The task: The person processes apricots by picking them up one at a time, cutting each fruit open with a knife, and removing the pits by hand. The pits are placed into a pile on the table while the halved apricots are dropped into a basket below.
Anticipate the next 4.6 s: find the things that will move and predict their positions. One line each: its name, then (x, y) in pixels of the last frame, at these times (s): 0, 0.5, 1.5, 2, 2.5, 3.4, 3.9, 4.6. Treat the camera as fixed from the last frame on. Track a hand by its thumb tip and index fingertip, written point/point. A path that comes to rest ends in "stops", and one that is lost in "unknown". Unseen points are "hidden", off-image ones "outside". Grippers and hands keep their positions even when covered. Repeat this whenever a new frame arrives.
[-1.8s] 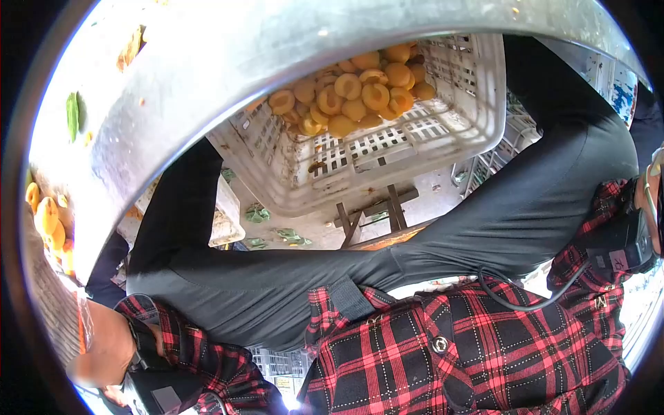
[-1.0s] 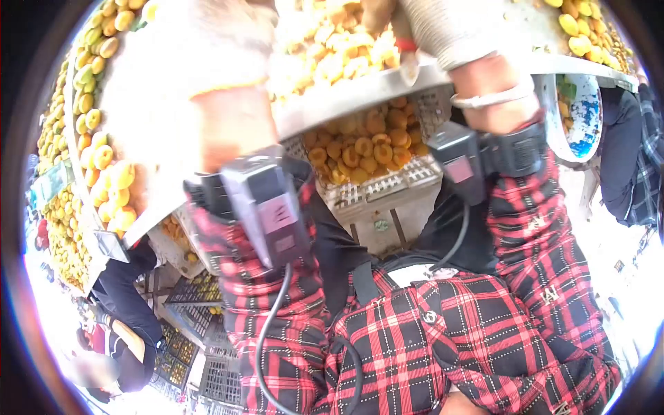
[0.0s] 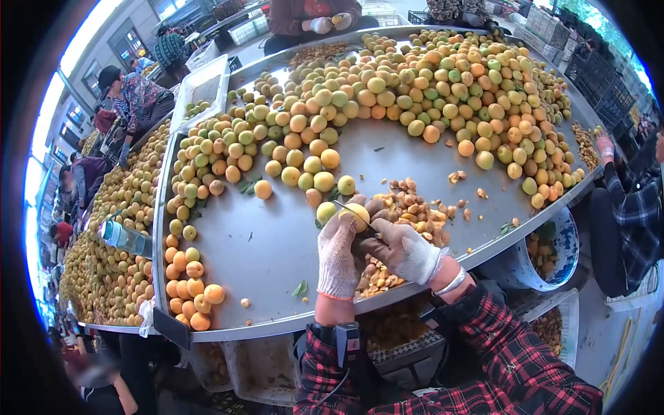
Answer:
curved knife with red handle: (369, 226) (379, 231) (376, 245) (368, 245) (367, 243) (389, 222) (390, 225) (387, 243)
yellow apricot: (354, 217) (369, 223) (361, 232) (362, 238) (368, 236) (381, 244) (384, 241) (377, 244)
left hand: (345, 214)/(362, 199) (371, 225)/(366, 196) (374, 234)/(362, 209) (374, 239)/(369, 208) (378, 239)/(374, 206) (399, 240)/(376, 203) (384, 238)/(360, 204) (357, 231)/(356, 209)
right hand: (364, 244)/(368, 234) (374, 251)/(375, 237) (365, 257)/(369, 246) (358, 263)/(356, 268) (361, 267)/(367, 282) (384, 225)/(378, 246) (376, 234)/(367, 241) (374, 242)/(376, 247)

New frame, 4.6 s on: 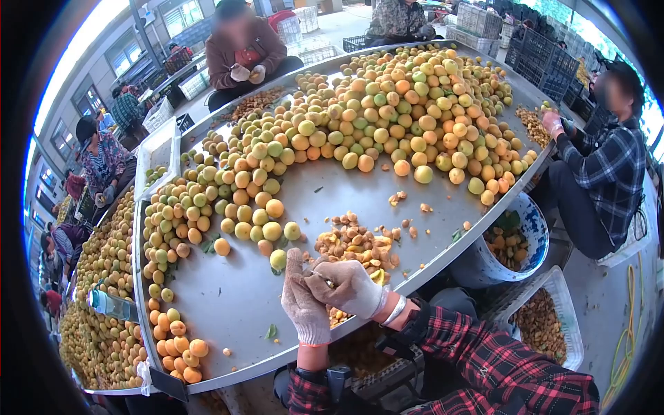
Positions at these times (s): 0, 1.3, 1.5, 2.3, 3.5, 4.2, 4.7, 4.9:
curved knife with red handle: (325, 279) (320, 278) (319, 283) (303, 295) (301, 286) (286, 300) (312, 257) (315, 253)
left hand: (294, 275)/(293, 254) (294, 272)/(299, 254) (295, 272)/(302, 255) (321, 276)/(311, 258) (278, 277)/(283, 260) (291, 276)/(294, 264) (323, 294)/(285, 268) (327, 285)/(290, 264)
right hand: (312, 281)/(316, 285) (309, 282)/(322, 282) (308, 286)/(322, 285) (299, 295)/(315, 290) (285, 285)/(293, 286) (279, 301)/(291, 297) (308, 282)/(296, 267) (305, 274)/(308, 273)

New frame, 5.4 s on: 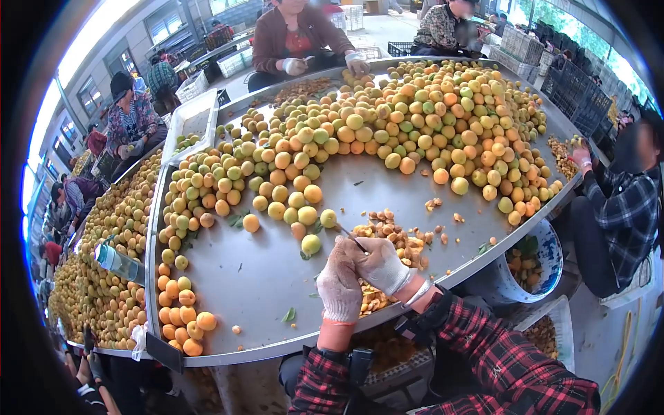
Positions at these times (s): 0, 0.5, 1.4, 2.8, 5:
curved knife with red handle: (359, 245) (334, 261) (377, 231) (362, 263) (383, 218)
left hand: (348, 255)/(345, 240) (311, 257)/(337, 257) (331, 249)/(354, 249) (336, 254)/(358, 245) (377, 277)/(384, 266)
right hand: (341, 246)/(348, 253) (328, 260)/(333, 258) (358, 239)/(363, 241) (355, 270)/(357, 260) (385, 238)/(379, 220)

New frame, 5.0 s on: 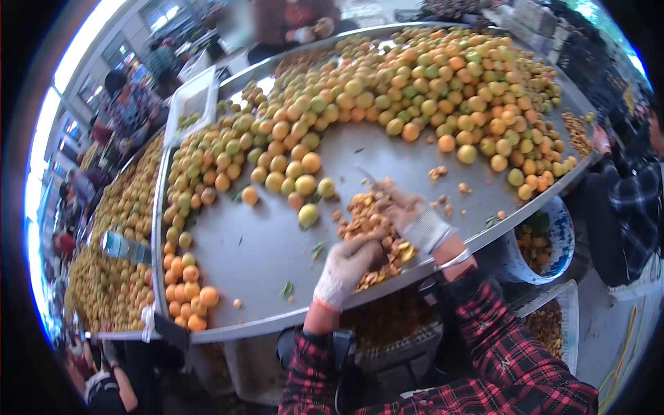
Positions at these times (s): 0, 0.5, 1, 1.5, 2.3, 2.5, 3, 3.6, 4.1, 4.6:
curved knife with red handle: (378, 187) (379, 183) (380, 188) (368, 193) (363, 200) (361, 205) (364, 212) (349, 222) (347, 227) (347, 229)
green apricot: (308, 215) (315, 212) (353, 210) (351, 210) (354, 226) (352, 232) (349, 223) (337, 226) (333, 222) (332, 224)
left hand: (371, 250)/(380, 238) (322, 223)/(309, 197) (363, 219)/(352, 194) (362, 221)/(347, 191) (356, 234)/(352, 206) (354, 234)/(350, 211) (353, 229)/(338, 202) (343, 233)/(334, 204) (327, 221)/(343, 209) (326, 226)/(340, 207)
right hand: (380, 209)/(375, 189) (387, 199)/(381, 181) (381, 203)/(380, 188) (369, 209)/(359, 197) (375, 209)/(358, 213) (371, 211)/(353, 213) (367, 226)/(357, 207) (357, 235)/(360, 251) (350, 242)/(353, 239) (349, 245)/(350, 242)

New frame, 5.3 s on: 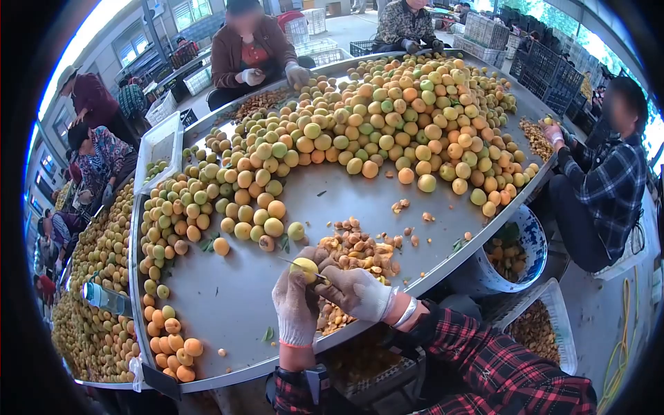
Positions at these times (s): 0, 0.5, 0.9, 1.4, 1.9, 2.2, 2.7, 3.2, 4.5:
curved knife with red handle: (317, 276) (306, 281) (302, 281) (327, 248) (308, 248) (319, 255) (326, 254) (326, 261) (360, 235)
green apricot: (303, 271) (299, 278) (301, 280) (295, 276) (322, 285) hidden hidden hidden (296, 275)
left hand: (295, 272)/(311, 253) (313, 273)/(305, 259) (308, 278)/(307, 254) (312, 277)/(282, 247) (340, 282)/(300, 247) (320, 277)/(283, 250) (315, 279)/(288, 249) (299, 267)/(295, 248) (274, 265)/(293, 249)
right hand: (319, 290)/(326, 282) (310, 298)/(313, 297) (313, 297)/(321, 318) (327, 268)/(323, 271) (325, 264)/(324, 283) (315, 268)/(320, 282) (317, 270)/(314, 279) (316, 277)/(317, 275) (346, 257)/(337, 255)

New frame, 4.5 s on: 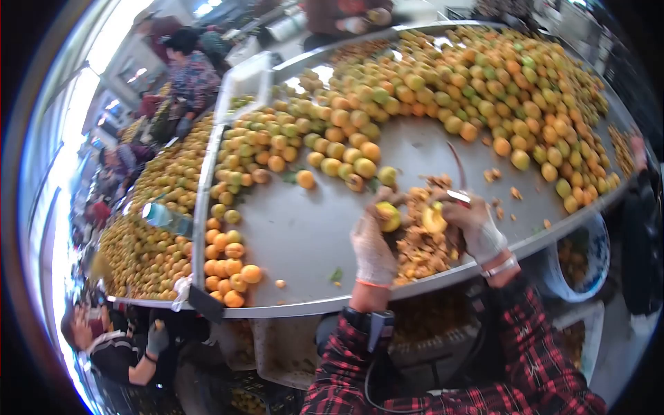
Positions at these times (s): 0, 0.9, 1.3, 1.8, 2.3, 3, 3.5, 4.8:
curved knife with red handle: (461, 189) (505, 176) (495, 185) (480, 195) (491, 184) (501, 212) (510, 180) (447, 192)
green apricot: (387, 216) (435, 245) (442, 248) (446, 249) (441, 257) (446, 274) (445, 256) (419, 212)
left hand: (367, 202)/(388, 190) (423, 219)/(435, 218) (432, 224)/(437, 224) (439, 228)/(440, 229) (438, 238)/(435, 233) (465, 275)/(463, 248) (452, 262)/(450, 233) (407, 219)/(407, 196)
right hand: (444, 207)/(433, 204) (486, 168)/(468, 179) (468, 179)/(458, 190) (444, 200)/(443, 201) (466, 185)/(459, 205) (487, 234)/(464, 244) (504, 172)/(481, 188) (428, 211)/(424, 208)

